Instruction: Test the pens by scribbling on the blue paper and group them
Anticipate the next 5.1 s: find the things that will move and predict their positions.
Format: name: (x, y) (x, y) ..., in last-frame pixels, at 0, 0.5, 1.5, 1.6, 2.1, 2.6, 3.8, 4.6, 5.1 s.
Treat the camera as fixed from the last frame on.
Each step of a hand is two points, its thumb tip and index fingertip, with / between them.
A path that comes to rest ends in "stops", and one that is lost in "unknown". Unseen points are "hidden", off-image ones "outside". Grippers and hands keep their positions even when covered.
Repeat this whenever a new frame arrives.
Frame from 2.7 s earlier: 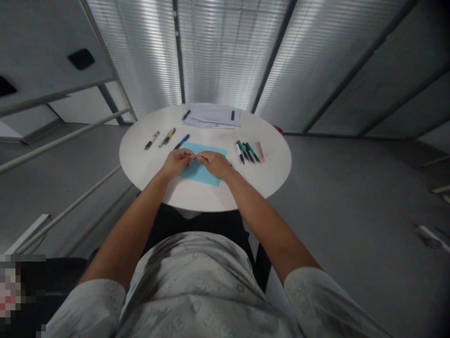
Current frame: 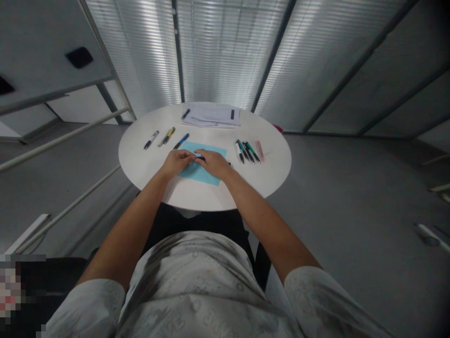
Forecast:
black pen: (204, 159) (203, 159) (205, 156) (205, 157) (205, 157) (213, 152) (210, 154) (207, 157) (207, 157)
black pen tip section: hidden hidden hidden hidden hidden (193, 162) (184, 155) (179, 153) (185, 154)
left hand: (196, 158)/(195, 160) (196, 157)/(195, 159) (194, 155)/(194, 157) (194, 155)/(193, 158) (194, 156)/(193, 158) (196, 162)/(200, 156) (186, 155)/(188, 157) (189, 151)/(187, 153) (194, 153)/(190, 155)
right hand: (195, 160)/(193, 155) (200, 161)/(196, 157) (200, 158)/(195, 155) (199, 159)/(195, 155) (199, 159)/(195, 156) (209, 153)/(205, 148) (205, 156)/(198, 151) (198, 156)/(195, 155) (198, 156)/(194, 156)

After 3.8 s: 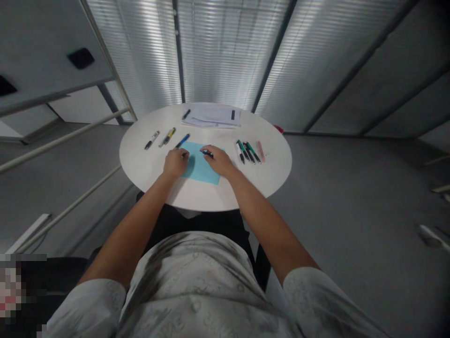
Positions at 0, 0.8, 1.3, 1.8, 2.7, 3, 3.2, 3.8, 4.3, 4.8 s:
black pen: (210, 155) (208, 158) (208, 158) (207, 157) (205, 159) (204, 159) (204, 158) (199, 157) (203, 158) (200, 156)
black pen tip section: (185, 156) (180, 154) (185, 155) (188, 156) (190, 157) (190, 157) (194, 157) stops
left hand: (186, 156)/(189, 157) (190, 151)/(188, 153) (195, 154)/(191, 156) (196, 155)/(191, 157) (196, 159)/(194, 160) (196, 160)/(194, 160) (196, 159)/(193, 158) (195, 158)/(192, 157) stops
right hand: (205, 156)/(199, 152) (198, 157)/(195, 156) (198, 157)/(194, 157) (198, 157)/(195, 157) (199, 161)/(195, 160) (199, 161)/(195, 160) (200, 160)/(197, 159) (200, 158)/(197, 160) (200, 159)/(199, 157) (201, 157)/(200, 158)

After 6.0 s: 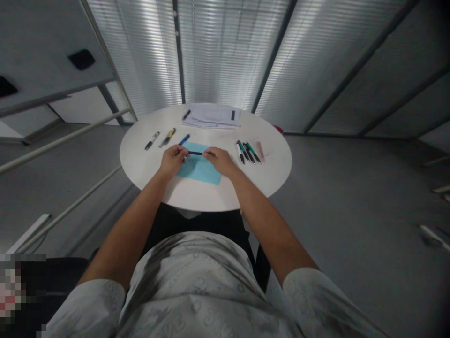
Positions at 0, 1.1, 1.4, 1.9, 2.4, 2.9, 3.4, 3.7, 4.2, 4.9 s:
black pen: (201, 154) (216, 147) (222, 145) (222, 142) (216, 149) (221, 145) (224, 143) (221, 149) (230, 141) (234, 144)
black pen tip section: (191, 153) (205, 151) (209, 148) (211, 139) (208, 157) (214, 157) (221, 161) (221, 165) hidden hidden
right hand: (203, 154)/(203, 157) (232, 127)/(221, 136) (232, 127)/(222, 133) (213, 137)/(218, 140) (207, 146)/(205, 157) (213, 145)/(212, 154) (219, 145)/(219, 139) (216, 148)/(218, 136) (223, 152)/(226, 139) (234, 153)/(229, 151)

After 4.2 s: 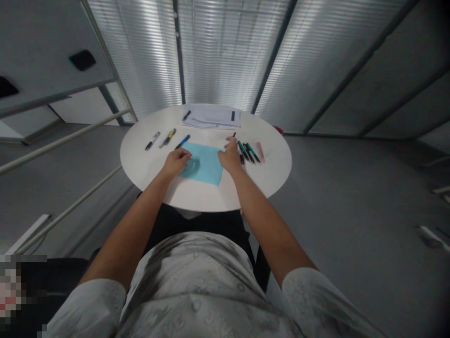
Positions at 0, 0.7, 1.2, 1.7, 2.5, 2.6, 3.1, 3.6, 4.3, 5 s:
white pen: (164, 141) (164, 141) (164, 141) (164, 141) (165, 142) (166, 141) (167, 141) (162, 141) (206, 149) (200, 149)
left hand: (190, 157)/(190, 157) (190, 158)/(191, 158) (191, 157)/(191, 157) (181, 148)/(182, 142) (169, 154)/(167, 153) (168, 153)/(166, 151) (167, 153)/(165, 149) (156, 143)/(155, 141) (193, 144)/(186, 147) (186, 144)/(183, 150)
right hand: (223, 153)/(226, 140) (234, 153)/(229, 152) (220, 153)/(214, 149) (214, 158)/(208, 158) (214, 158)/(208, 158) (214, 158)/(208, 158) (214, 158)/(208, 158) (214, 158)/(208, 158) (220, 134)/(216, 144) (214, 145)/(213, 147)

